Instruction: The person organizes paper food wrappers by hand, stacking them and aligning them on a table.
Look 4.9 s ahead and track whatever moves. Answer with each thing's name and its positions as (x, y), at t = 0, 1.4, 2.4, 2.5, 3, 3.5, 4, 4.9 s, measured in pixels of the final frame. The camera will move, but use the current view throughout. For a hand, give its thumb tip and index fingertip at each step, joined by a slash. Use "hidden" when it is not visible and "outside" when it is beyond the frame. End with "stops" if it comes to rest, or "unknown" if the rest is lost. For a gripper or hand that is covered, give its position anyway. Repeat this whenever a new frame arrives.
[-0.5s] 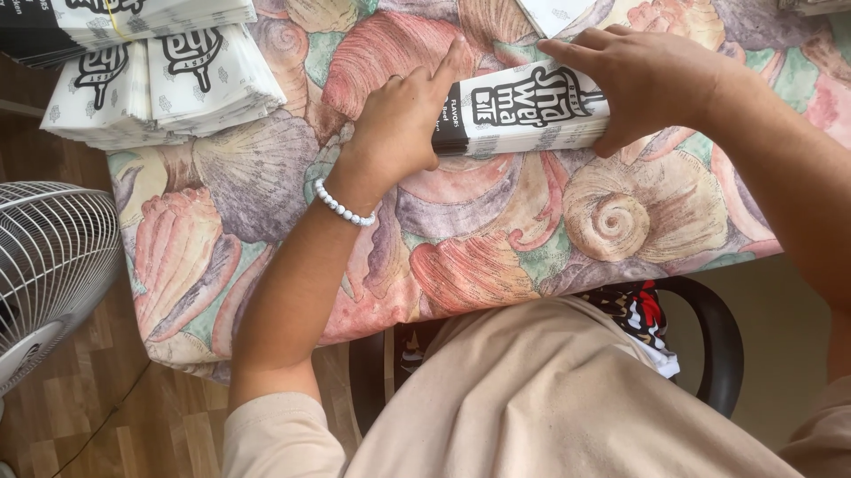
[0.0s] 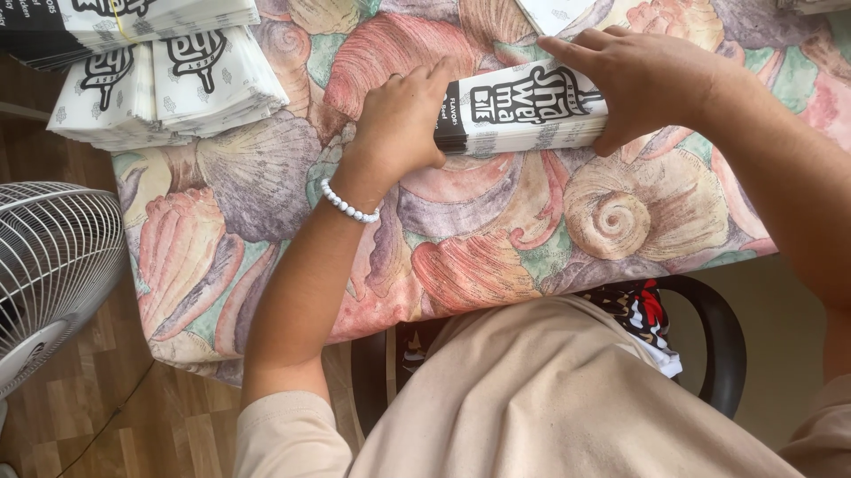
left hand: (444, 168)/(449, 69) (477, 144)/(477, 86) (465, 148)/(458, 130) (465, 148)/(454, 139) (456, 155)/(457, 119) (470, 162)/(454, 136) (478, 143)/(486, 94) (467, 162)/(452, 126)
right hand: (597, 155)/(540, 38) (492, 155)/(491, 115) (499, 147)/(482, 79) (501, 151)/(481, 85) (497, 164)/(470, 75) (505, 144)/(485, 75) (501, 158)/(497, 114) (553, 162)/(535, 79)

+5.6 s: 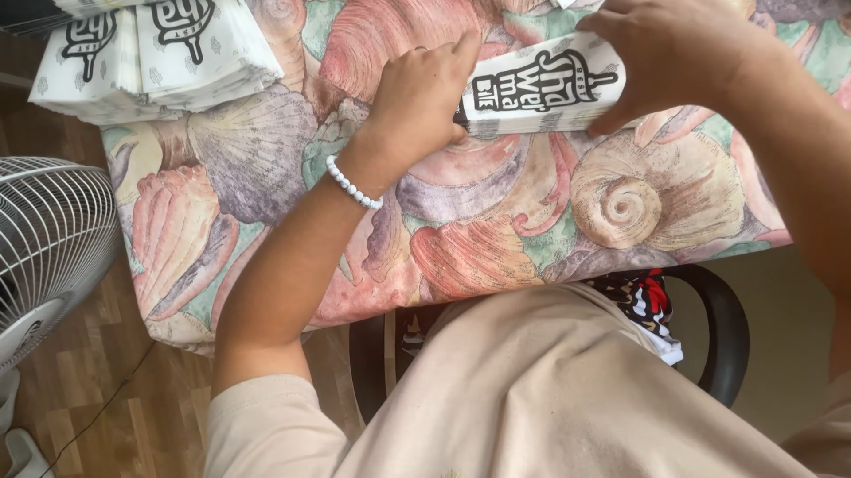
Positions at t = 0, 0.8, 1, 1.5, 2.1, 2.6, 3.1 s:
stack of black-and-white shawarma paper wrappers: (540, 89) (537, 86) (537, 86) (537, 88) (541, 82) (536, 83) (523, 78)
left hand: (464, 143)/(465, 65) (443, 147)/(432, 88) (433, 137)/(431, 90) (512, 122)/(502, 28) (489, 115)/(474, 51) (489, 126)/(465, 82) (480, 135)/(462, 91)
right hand: (596, 142)/(590, 29) (603, 143)/(571, 6) (550, 92)/(563, 16) (517, 131)/(508, 76) (562, 137)/(537, 27) (571, 143)/(544, 14) (552, 77)/outside

